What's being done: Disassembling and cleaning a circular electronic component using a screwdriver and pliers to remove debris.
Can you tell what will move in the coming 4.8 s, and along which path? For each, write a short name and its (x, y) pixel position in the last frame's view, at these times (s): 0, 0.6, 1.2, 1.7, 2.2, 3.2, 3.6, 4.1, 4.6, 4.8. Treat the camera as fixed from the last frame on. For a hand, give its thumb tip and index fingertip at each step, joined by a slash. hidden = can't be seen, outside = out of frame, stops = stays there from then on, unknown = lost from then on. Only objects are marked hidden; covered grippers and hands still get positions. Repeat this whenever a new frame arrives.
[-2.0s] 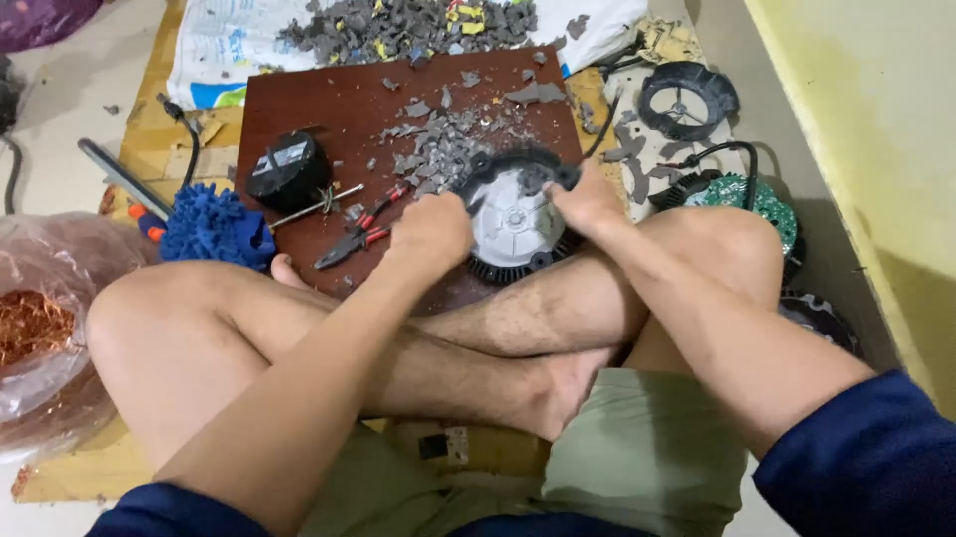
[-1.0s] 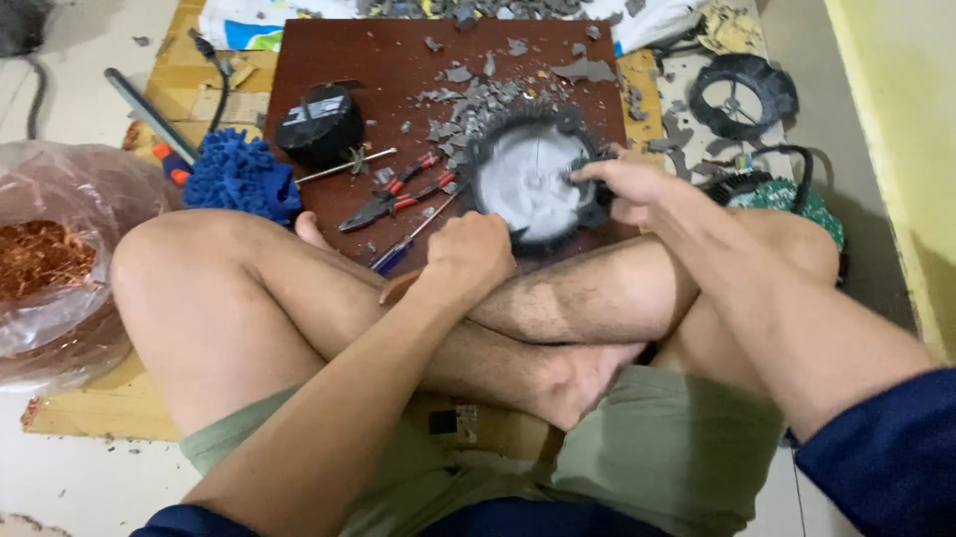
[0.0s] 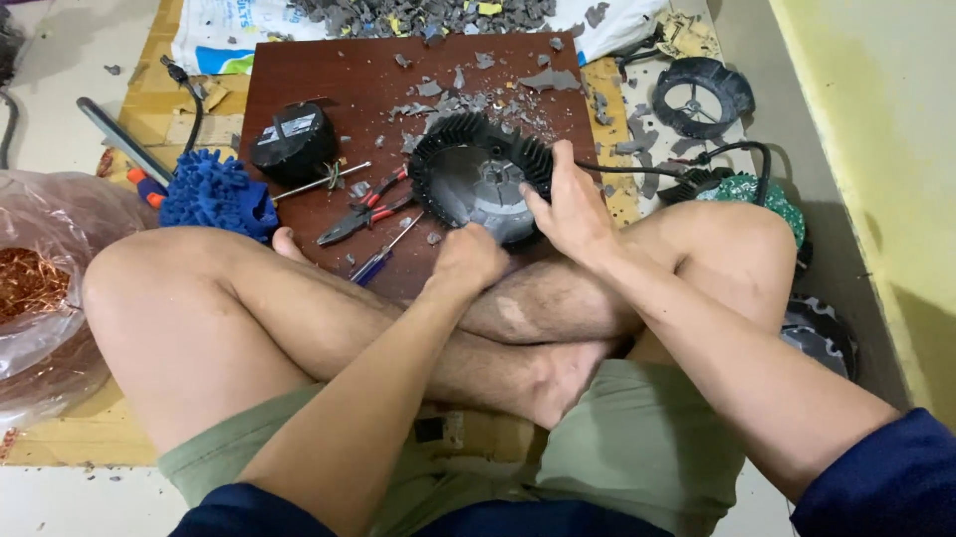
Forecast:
knife with wooden handle: hidden hidden hidden hidden (399, 267) (395, 223) (413, 249) (432, 263) (450, 278) (439, 280)
left hand: (492, 253)/(478, 253) (453, 234)/(443, 230) (460, 224)/(462, 246) (451, 221)/(449, 229) (446, 238)/(445, 252) (430, 200)/(432, 213) (451, 214)/(448, 228) (494, 252)/(489, 255) (481, 247)/(481, 255) (477, 245)/(475, 254)

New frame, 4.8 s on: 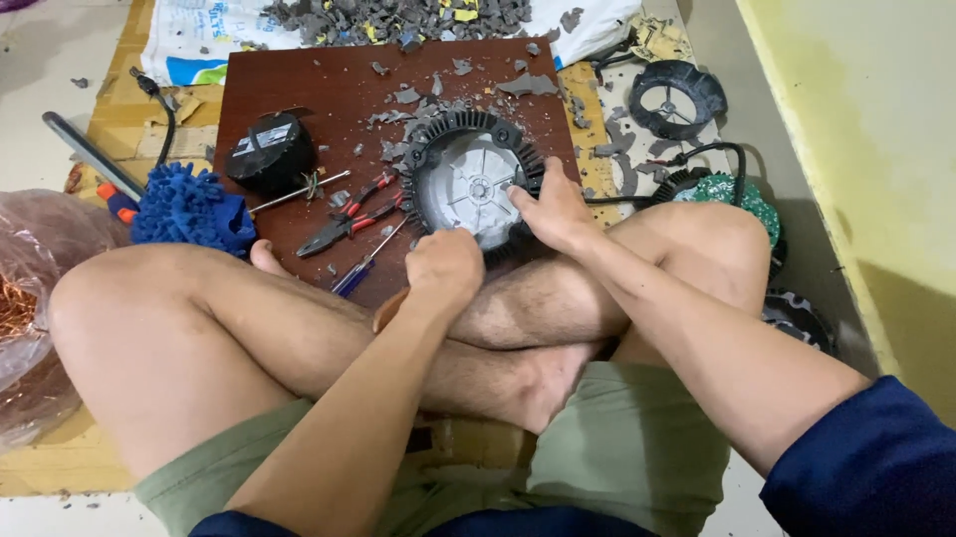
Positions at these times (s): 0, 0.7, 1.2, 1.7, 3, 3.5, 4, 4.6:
round black finned housing with silver interior: (474, 183) (472, 194) (474, 220) (474, 221) (470, 221) (472, 218) (474, 207) (456, 209)
knife with wooden handle: (420, 286) (417, 263) (413, 228) (405, 231) (411, 242) (411, 260) (400, 271) (421, 299)
left hand: (457, 250)/(455, 259) (474, 245)/(473, 250) (452, 223)/(453, 226) (458, 234)/(456, 233) (457, 239)/(462, 239) (450, 266)/(443, 265) (441, 267)/(434, 266) (464, 262)/(466, 276)
right hand: (513, 189)/(540, 170) (509, 194)/(543, 165) (503, 189)/(507, 167) (505, 191)/(509, 170) (507, 193)/(512, 171) (504, 197)/(518, 168) (523, 207)/(525, 200) (518, 203)/(522, 169)

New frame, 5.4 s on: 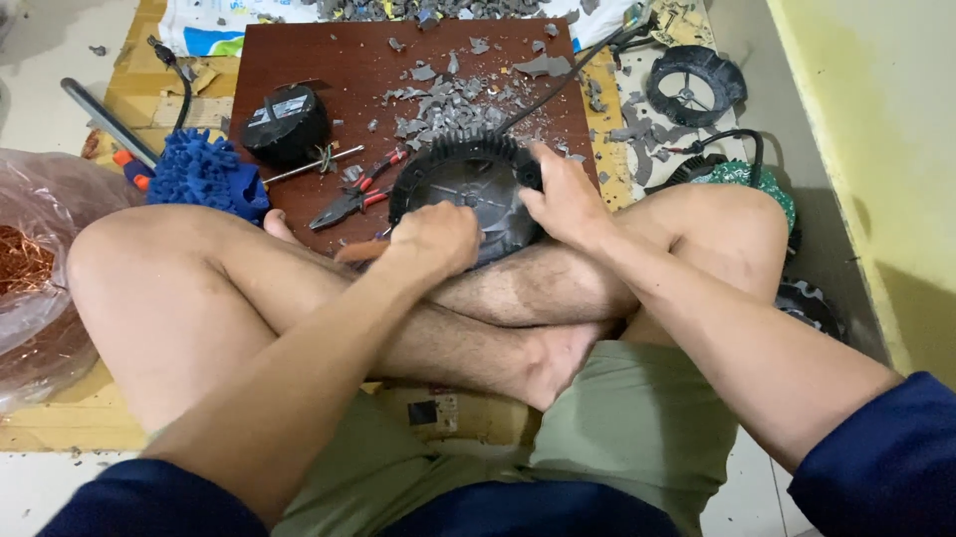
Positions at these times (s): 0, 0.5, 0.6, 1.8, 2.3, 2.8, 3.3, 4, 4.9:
round black finned housing with silver interior: (468, 197) (472, 188) (470, 189) (479, 179) (484, 179) (480, 182) (475, 189) (505, 170) (510, 167)
knife with wooden handle: (408, 243) (424, 257) (429, 256) (474, 240) (452, 251) (447, 227) (454, 251) (344, 213) (344, 213)
screwdriver with blue handle: (381, 237) (381, 237) (381, 237) (381, 237) (381, 237) (381, 237) (381, 237) (381, 237) (413, 158)
left hand: (459, 238)/(455, 243) (478, 244)/(466, 247) (487, 241)/(477, 246) (510, 230)/(505, 231) (491, 227)/(490, 236) (471, 213)/(454, 211) (474, 218)/(480, 227) (360, 187)/(353, 151) (403, 205)/(394, 201)
right hand: (525, 188)/(527, 155) (530, 182)/(534, 147) (527, 182)/(536, 145) (535, 176)/(535, 154) (529, 180)/(537, 170) (534, 184)/(542, 160) (518, 186)/(529, 149) (551, 146)/(584, 130) (558, 157)/(575, 134)

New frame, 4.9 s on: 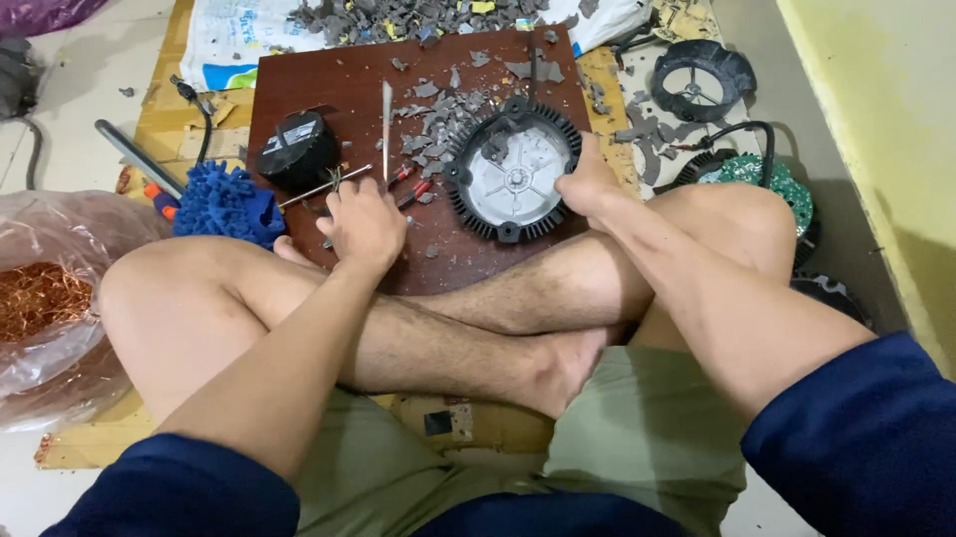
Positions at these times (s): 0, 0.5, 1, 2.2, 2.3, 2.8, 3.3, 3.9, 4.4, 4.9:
round black finned housing with silver interior: (515, 172) (537, 168) (528, 178) (523, 186) stops
screwdriver with blue handle: (385, 176) (417, 218) (459, 191) (431, 204) (415, 207) (396, 206) (406, 196) (426, 218) (417, 212) (423, 179)
left hand: (410, 216)/(402, 212) (438, 223)/(430, 230) (450, 226)/(453, 201) (428, 235)/(446, 218) (429, 233)/(444, 218) (429, 241)/(442, 226) (439, 237)/(452, 220) (448, 226)/(455, 221) (444, 231)/(455, 221) (438, 206)/(449, 193)
right hand: (562, 158)/(579, 134) (579, 148)/(591, 105) (570, 158)/(571, 111) (510, 172)/(504, 156) (497, 189)/(487, 164) (500, 168)/(502, 164) (551, 136)/(548, 127) (563, 152)/(565, 112) (564, 161)/(565, 119) (567, 165)/(569, 129)

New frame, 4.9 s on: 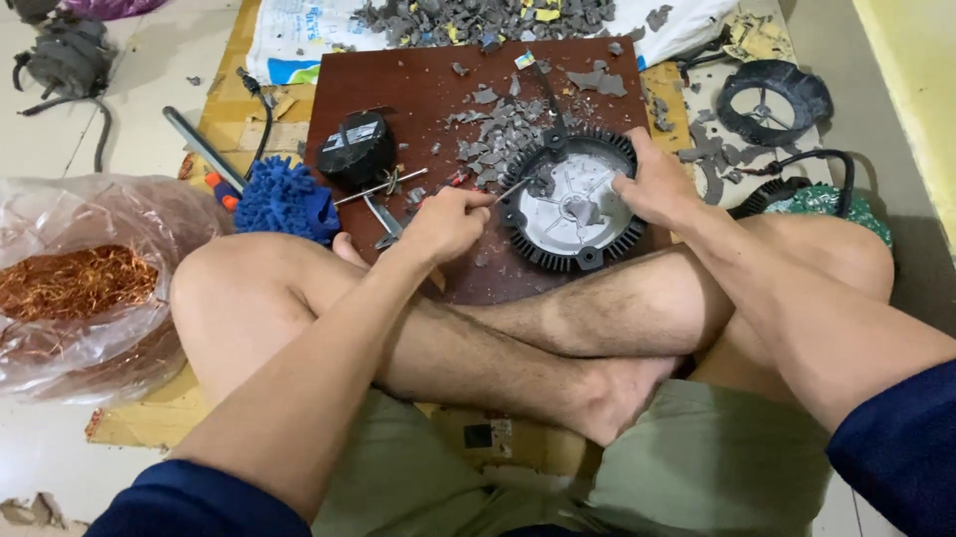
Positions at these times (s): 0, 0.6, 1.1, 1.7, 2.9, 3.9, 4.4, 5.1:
round black finned housing with silver interior: (574, 200) (569, 199) (571, 199) (568, 203) (562, 193) (575, 180) (570, 198) (570, 201)
screwdriver with blue handle: (490, 201) (502, 221) (497, 209) (502, 200) (505, 226) (515, 196) (498, 211) (502, 238)
left hand: (483, 215)/(494, 202) (499, 236)/(508, 227) (486, 221)/(496, 211) (493, 210)/(508, 206) (507, 248)/(502, 229) (515, 205)/(521, 206) (495, 221)/(506, 212) (496, 260)/(506, 238)
right hand: (619, 181)/(623, 144) (617, 177)/(625, 140) (615, 184)/(626, 148) (608, 185)/(615, 145) (607, 184)/(624, 149) (614, 175)/(631, 149) (621, 177)/(635, 147) (562, 204)/(560, 174)

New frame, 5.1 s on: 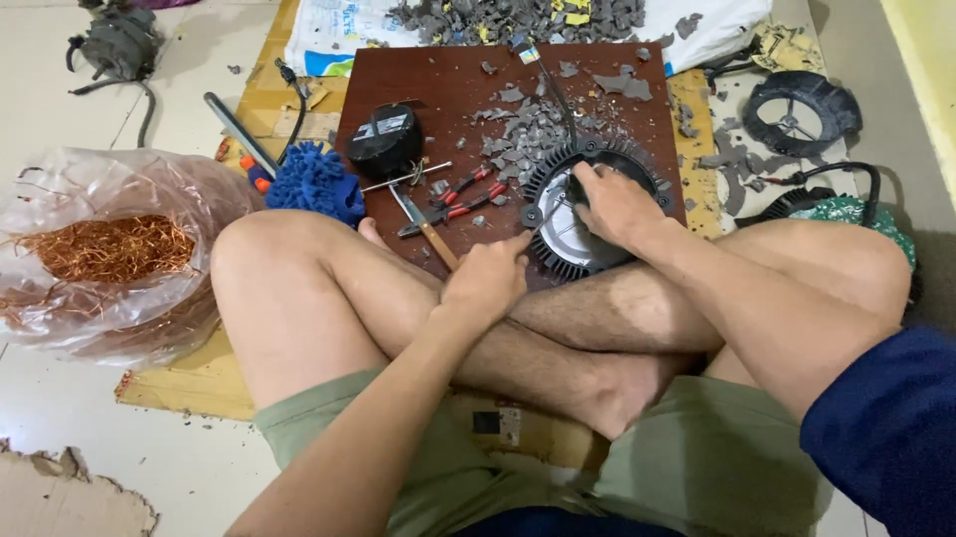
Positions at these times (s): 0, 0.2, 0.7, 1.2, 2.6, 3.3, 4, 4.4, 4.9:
screwdriver with blue handle: (526, 240) (533, 238) (534, 237) (538, 245) (544, 231) (513, 210) (518, 206) (518, 207) (525, 212)
left hand: (520, 261)/(530, 240) (521, 262)/(531, 242) (523, 266)/(532, 246) (523, 269)/(536, 251) (555, 237)/(554, 231) (496, 229)/(510, 220) (511, 237)/(510, 227) (491, 228)/(511, 210) (501, 242)/(523, 216)
right hand: (585, 210)/(585, 182) (586, 202)/(585, 185) (589, 204)/(602, 192) (592, 196)/(591, 188) (641, 195)/(651, 158) (639, 186)/(640, 153) (641, 178)/(633, 141) stops

